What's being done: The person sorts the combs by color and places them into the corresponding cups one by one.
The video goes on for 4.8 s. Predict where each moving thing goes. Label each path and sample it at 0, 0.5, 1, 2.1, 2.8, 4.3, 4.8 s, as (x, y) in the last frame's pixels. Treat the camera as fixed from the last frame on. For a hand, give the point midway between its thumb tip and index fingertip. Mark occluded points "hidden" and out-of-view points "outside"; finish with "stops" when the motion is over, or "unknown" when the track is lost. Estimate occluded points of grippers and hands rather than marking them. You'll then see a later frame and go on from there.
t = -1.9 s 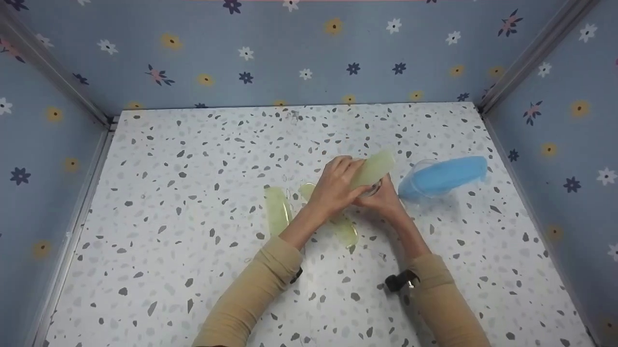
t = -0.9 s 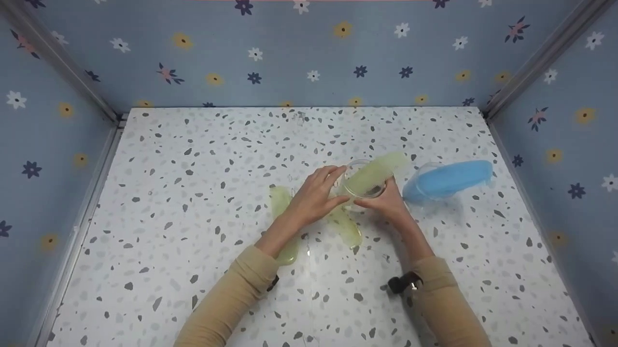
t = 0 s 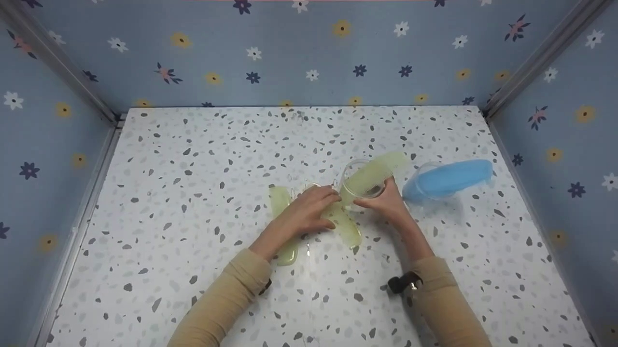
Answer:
pale green comb with printed lettering: (339, 219) (340, 218) (341, 221) (340, 223) (346, 215) (375, 170) (385, 164)
left hand: (331, 208) (330, 211) (330, 214) (332, 214) (335, 209) (367, 167) (378, 159)

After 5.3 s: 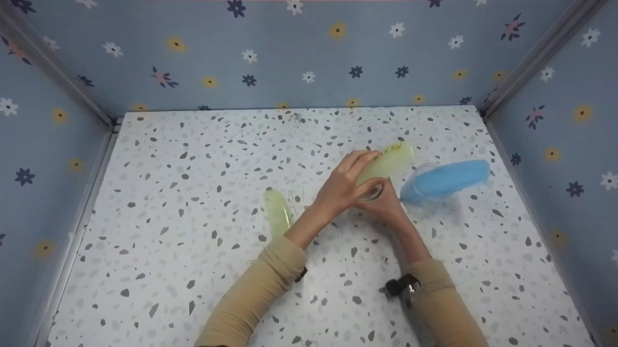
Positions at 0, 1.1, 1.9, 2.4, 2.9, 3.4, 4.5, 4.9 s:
pale green comb with printed lettering: (381, 167) (372, 175) stops
left hand: (374, 162) (356, 168) (319, 189) (302, 211) (286, 220) (279, 225) (274, 218) (280, 210)

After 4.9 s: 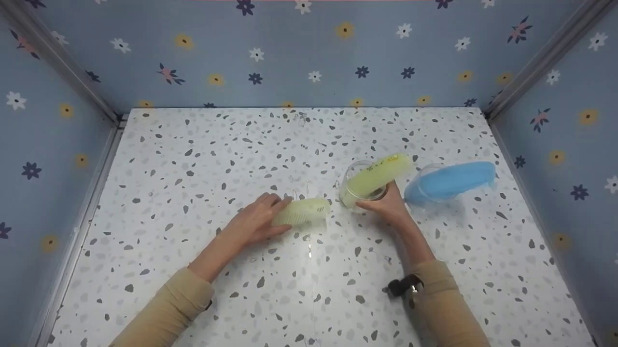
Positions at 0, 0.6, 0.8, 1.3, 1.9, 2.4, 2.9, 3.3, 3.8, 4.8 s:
pale green comb: (295, 213) (314, 187) (325, 176) (354, 164) (375, 148) (381, 151) (379, 159) (377, 164) (374, 169) (372, 170)
left hand: (285, 209) (304, 188) (315, 179) (345, 163) (364, 149) (372, 150) (371, 157) (369, 161) (363, 165) (338, 172)

